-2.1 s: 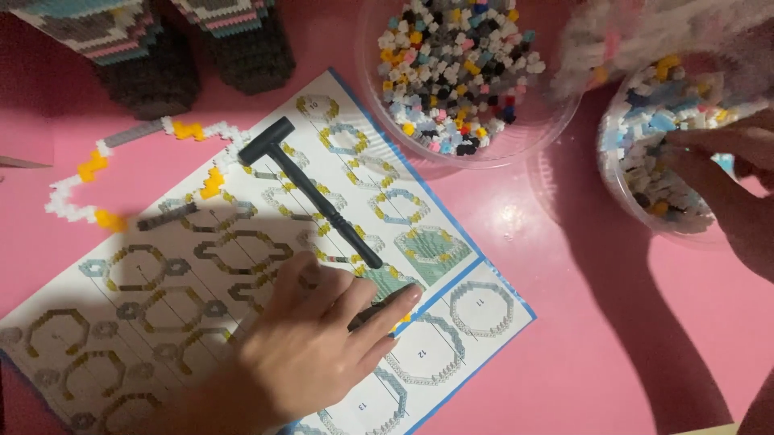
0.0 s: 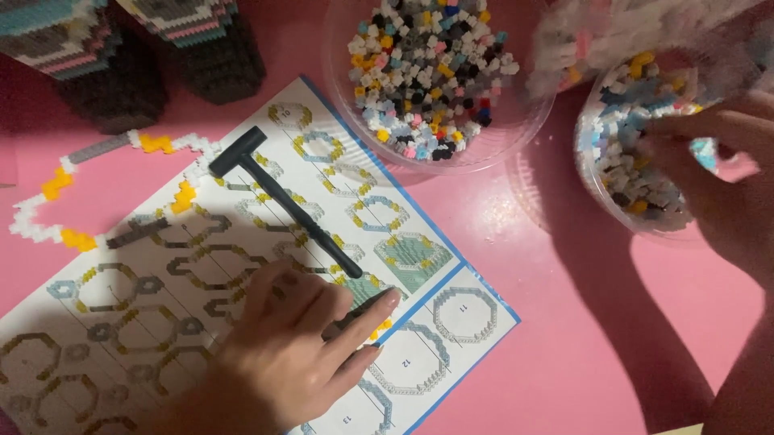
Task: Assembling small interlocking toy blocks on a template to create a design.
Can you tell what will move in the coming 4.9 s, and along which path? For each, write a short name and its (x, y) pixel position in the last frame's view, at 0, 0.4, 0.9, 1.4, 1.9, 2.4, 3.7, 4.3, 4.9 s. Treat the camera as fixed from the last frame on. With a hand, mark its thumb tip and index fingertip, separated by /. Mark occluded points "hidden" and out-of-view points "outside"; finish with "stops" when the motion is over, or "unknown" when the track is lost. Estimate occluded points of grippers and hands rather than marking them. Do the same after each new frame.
pale long toy block: hidden hidden hidden hidden hidden (468, 334) (509, 266) hidden hidden
left hand: (379, 344)/(391, 291) (380, 345)/(391, 292) (378, 346)/(394, 296) (379, 341)/(394, 296) (382, 345)/(393, 299) (394, 404)/(395, 351) (382, 385)/(380, 362) (379, 371)/(372, 361) (382, 337)/(365, 315)
right hand: (639, 134)/(643, 127) (629, 121)/(628, 116) (656, 124)/(658, 124) (600, 140)/(611, 125) (654, 160)/(689, 138) (507, 329)/(504, 343) (477, 244)/(570, 315) (630, 115)/(635, 90) (464, 327)/(446, 314)

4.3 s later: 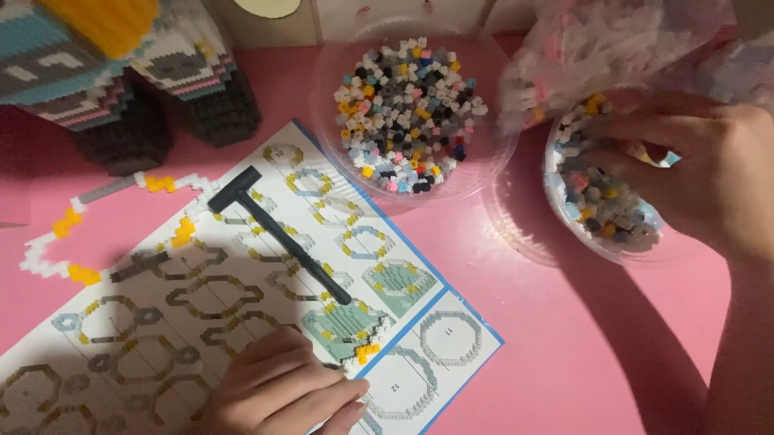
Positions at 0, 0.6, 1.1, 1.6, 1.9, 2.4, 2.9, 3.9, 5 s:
long white toy block: hidden (433, 330) (419, 324) (415, 335) (418, 340) (417, 338) (412, 335) (398, 326) (396, 328)
left hand: (366, 393)/(361, 383) (369, 360)/(353, 338) (353, 346)/(361, 337) (374, 367)/(353, 359) (370, 355)/(347, 350) (366, 339)/(346, 340) (360, 342)/(361, 340) (348, 350)/(360, 339) (362, 347)/(360, 344)
right hand: (592, 147)/(595, 125) (444, 347)/(429, 335) (420, 359)/(422, 307) (416, 351)/(417, 322) (419, 356)/(419, 328) (422, 358)/(427, 326) (420, 355)/(419, 321) (398, 341)/(408, 314) (396, 344)/(410, 319)

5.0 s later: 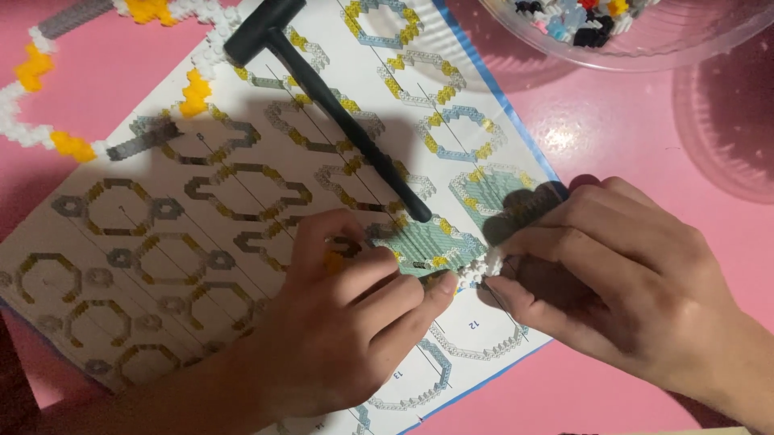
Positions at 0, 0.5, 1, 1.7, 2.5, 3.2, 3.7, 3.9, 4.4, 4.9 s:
left hand: (444, 283)/(441, 278) (436, 294)/(441, 279) (432, 291)/(437, 281) (440, 282)/(438, 280) (438, 278)/(439, 278) (443, 283)/(440, 282) (446, 302)/(439, 301) stops
right hand: (492, 284)/(517, 253) (464, 280)/(538, 267) (469, 275)/(512, 236) (527, 311)/(519, 279) (534, 308)/(524, 282) (501, 326)/(520, 292) (666, 32)/outside outside outside outside

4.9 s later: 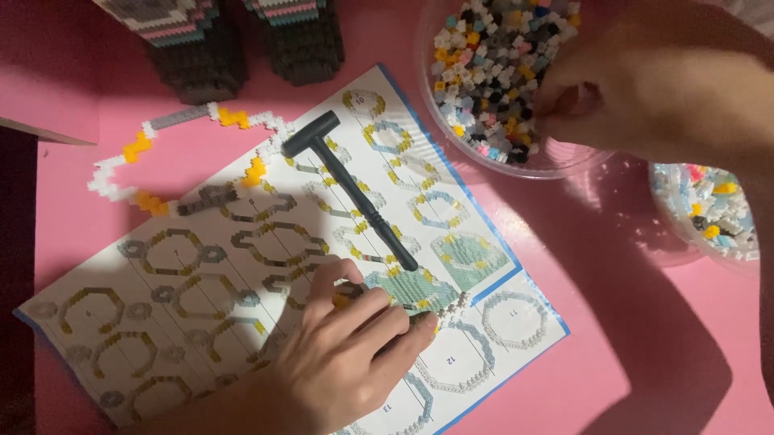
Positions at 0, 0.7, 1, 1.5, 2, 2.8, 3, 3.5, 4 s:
partly built white, yellow and grey block ring: (439, 318) (439, 318) (439, 318) (443, 313) (424, 324) (424, 324) (451, 308) (426, 307) (428, 305)
small white toy block: hidden hidden hidden (543, 182) hidden hidden hidden hidden (515, 312)
left hand: (433, 318)/(425, 322) (432, 318)/(424, 323) (432, 320)/(424, 322) (445, 361)/(440, 321) (459, 394)/(442, 383) (554, 187)/(542, 143) (474, 349)/(445, 306) (436, 311)/(412, 307) (435, 301)/(408, 303)
right hand: (565, 118)/(561, 122) (550, 129)/(549, 122) (544, 132)/(526, 120) (537, 200)/(526, 173) (456, 410)/(458, 375) (514, 328)/(535, 313) (508, 321)/(522, 302) (510, 330)/(520, 308) (512, 334)/(523, 307)

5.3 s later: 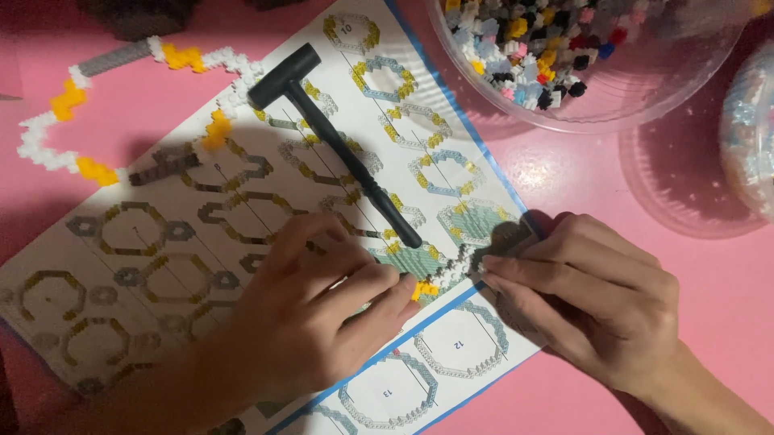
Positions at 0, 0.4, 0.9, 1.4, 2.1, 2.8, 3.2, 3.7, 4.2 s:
small white toy block: (476, 274) (474, 259) (472, 259) (470, 255) (467, 251) hidden hidden hidden hidden
left hand: (425, 292)/(404, 286) (420, 288)/(401, 282) (421, 286)/(400, 284) (410, 281)/(391, 292) (413, 278)/(378, 307) (415, 284)/(402, 289) (420, 287)/(400, 294) (425, 297)/(392, 303) (422, 294)/(391, 305)
right hand: (500, 290)/(491, 267) (485, 282)/(485, 259) (475, 278)/(487, 261) (476, 275)/(483, 256) (483, 270)/(485, 256) (461, 315)/(457, 266) (500, 365)/(482, 386) (620, 10)/outside outside

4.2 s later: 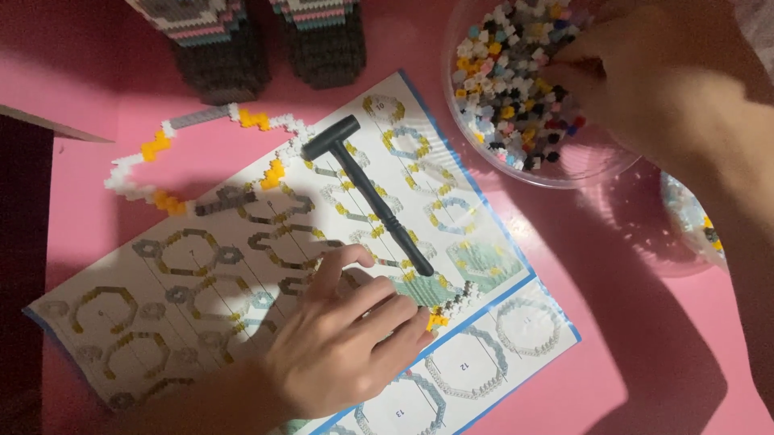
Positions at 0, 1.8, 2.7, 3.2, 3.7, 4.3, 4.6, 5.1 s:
partly built white, yellow and grey block ring: (437, 319) (447, 307) (450, 308) (446, 309) (441, 312) (445, 308) (448, 310) (453, 311)
small black toy block: hidden hidden hidden hidden (550, 190) (548, 193) (633, 192) (515, 278)
left hand: (438, 310)/(412, 320) (443, 298)/(416, 310) (444, 302)/(425, 310) (447, 315)/(422, 310) (442, 318)/(412, 320) (445, 319)/(422, 312) (448, 309)/(426, 310) (454, 327)/(433, 312)
right hand: (553, 76)/(551, 63) (679, 252)/(694, 252) unknown

